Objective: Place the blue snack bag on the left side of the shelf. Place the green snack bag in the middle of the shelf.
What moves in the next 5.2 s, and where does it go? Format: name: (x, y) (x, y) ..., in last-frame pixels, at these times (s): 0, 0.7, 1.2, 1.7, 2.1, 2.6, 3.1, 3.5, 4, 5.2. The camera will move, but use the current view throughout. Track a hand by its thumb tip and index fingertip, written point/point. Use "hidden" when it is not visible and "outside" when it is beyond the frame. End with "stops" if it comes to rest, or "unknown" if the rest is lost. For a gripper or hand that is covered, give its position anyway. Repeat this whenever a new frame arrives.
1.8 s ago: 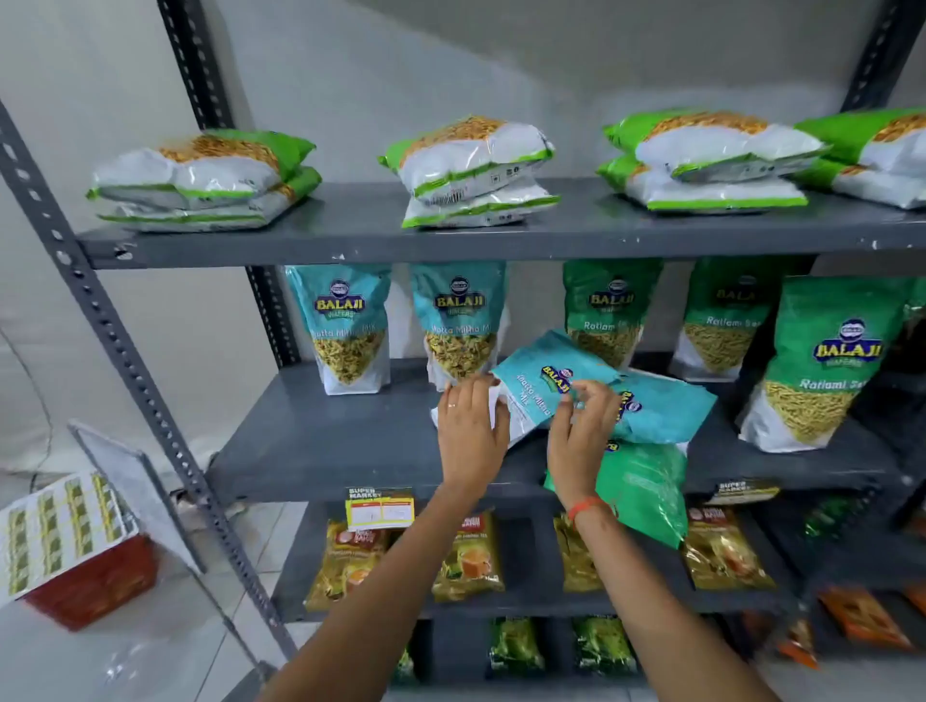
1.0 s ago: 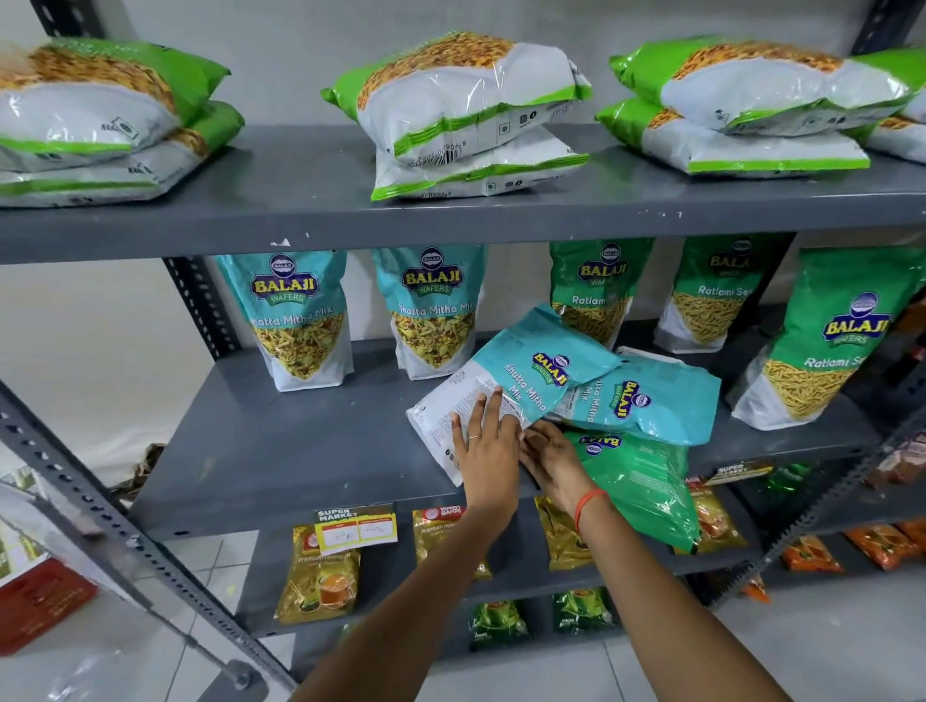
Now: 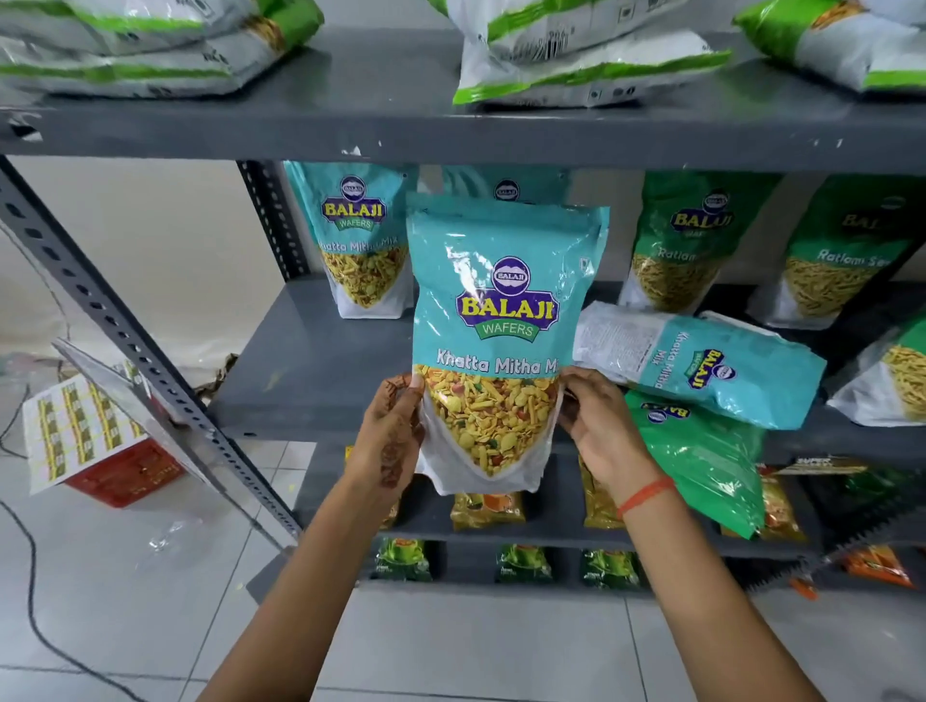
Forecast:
teal Balaji Khatta Mitha snack bag: (499, 340) (466, 329) (314, 303) (293, 299) (282, 300) stops
teal Balaji Khatta Mitha snack bag: (694, 365) (694, 365) (694, 365) (694, 365) (694, 365) (694, 365) (663, 365) (667, 362) (588, 295) (520, 311)
left hand: (418, 380)/(428, 393) (378, 371)/(388, 376) (245, 330)/(241, 334) (238, 328)/(232, 320) (390, 345)/(366, 303) (618, 391)/(621, 372) (620, 362)/(625, 346) (635, 364)/(634, 348) (549, 310)/(555, 303) (459, 330)/(460, 339)
right hand: (562, 377)/(558, 375) (522, 360)/(519, 361) (377, 326)/(374, 326) (362, 319)/(353, 317) (440, 301)/(438, 289) (646, 408)/(639, 392) (661, 400)/(676, 379) (658, 400)/(671, 374) (647, 321)/(648, 314) (592, 340)/(593, 342)

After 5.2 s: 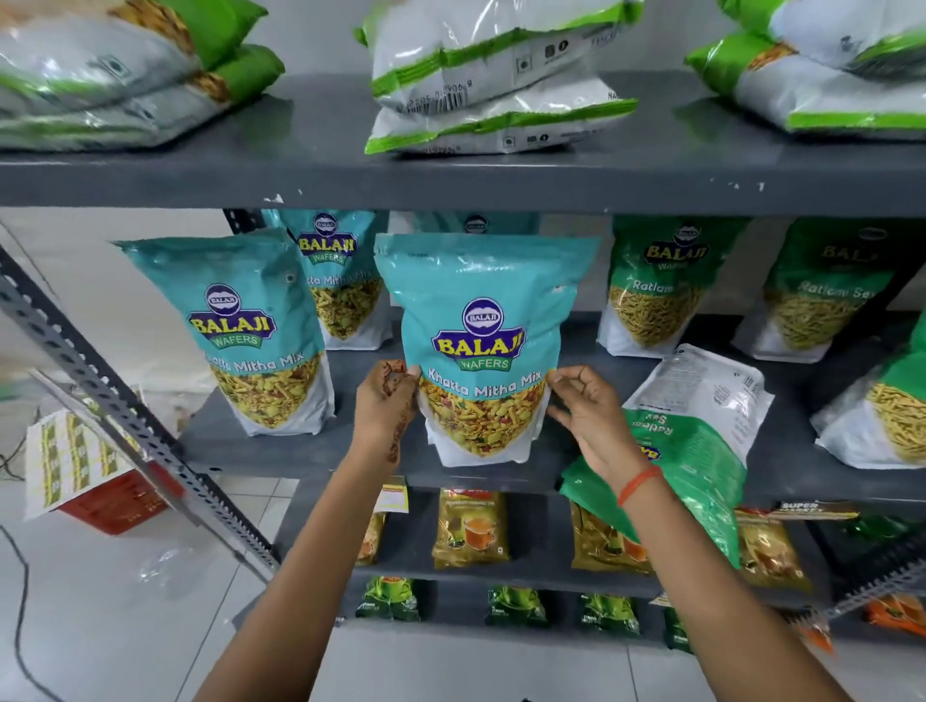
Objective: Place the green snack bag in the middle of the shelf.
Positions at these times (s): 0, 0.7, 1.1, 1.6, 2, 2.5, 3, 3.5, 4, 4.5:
teal Balaji Khatta Mitha snack bag: (482, 347) (453, 340) stops
green Balaji Ratlami Sev snack bag: (677, 452) (677, 452) (677, 452) (665, 462) (697, 411) (728, 355) (769, 380) (696, 359) (664, 360) (660, 355)
left hand: (414, 367)/(414, 377) (412, 370)/(390, 351) (618, 417)/(624, 395) (609, 430)/(622, 421) (632, 401)/(633, 392) (660, 376)/(665, 381) (686, 395)/(698, 404) (627, 361)/(637, 368) (610, 366)/(618, 366) (606, 365)/(613, 369)
right hand: (553, 378)/(552, 380) (533, 377)/(527, 369) (679, 411)/(668, 397) (757, 469)/(743, 437) (781, 417)/(771, 404) (818, 390)/(834, 400) (870, 424)/(922, 441) (793, 352)/(796, 357) (746, 386)/(727, 383) (739, 384)/(730, 384)

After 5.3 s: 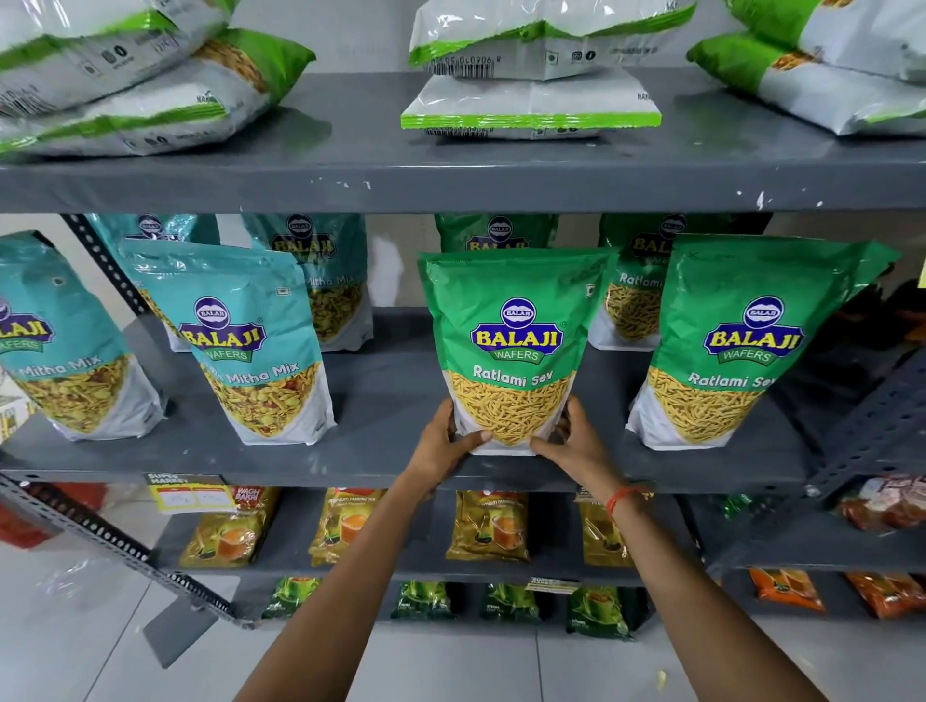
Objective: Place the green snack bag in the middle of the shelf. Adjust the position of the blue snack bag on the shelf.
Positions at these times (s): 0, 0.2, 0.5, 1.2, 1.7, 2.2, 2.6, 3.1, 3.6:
teal Balaji Khatta Mitha snack bag: (51, 340) (51, 340) (51, 340) (51, 340) (51, 340) (51, 340) (51, 340) (77, 334) (125, 341)
teal Balaji Khatta Mitha snack bag: (240, 344) (240, 344) (240, 344) (240, 344) (285, 342) (296, 342) (266, 340) stops
green Balaji Ratlami Sev snack bag: (514, 350) (509, 348) (510, 343) (550, 363) stops
left hand: (490, 436)/(472, 404) (491, 434)/(471, 404) (494, 439)/(468, 402) (255, 369)/(177, 325) (270, 432)/(251, 391) (277, 432)/(254, 392) (138, 377)/(98, 334) (28, 395)/(35, 369) (77, 402)/(81, 377)
right hand: (524, 447)/(544, 402) (526, 450)/(547, 403) (515, 447)/(552, 393) (294, 371)/(343, 337) (288, 429)/(326, 394) (296, 431)/(333, 394) (164, 361)/(199, 333) (81, 410)/(131, 375) (128, 417)/(177, 381)

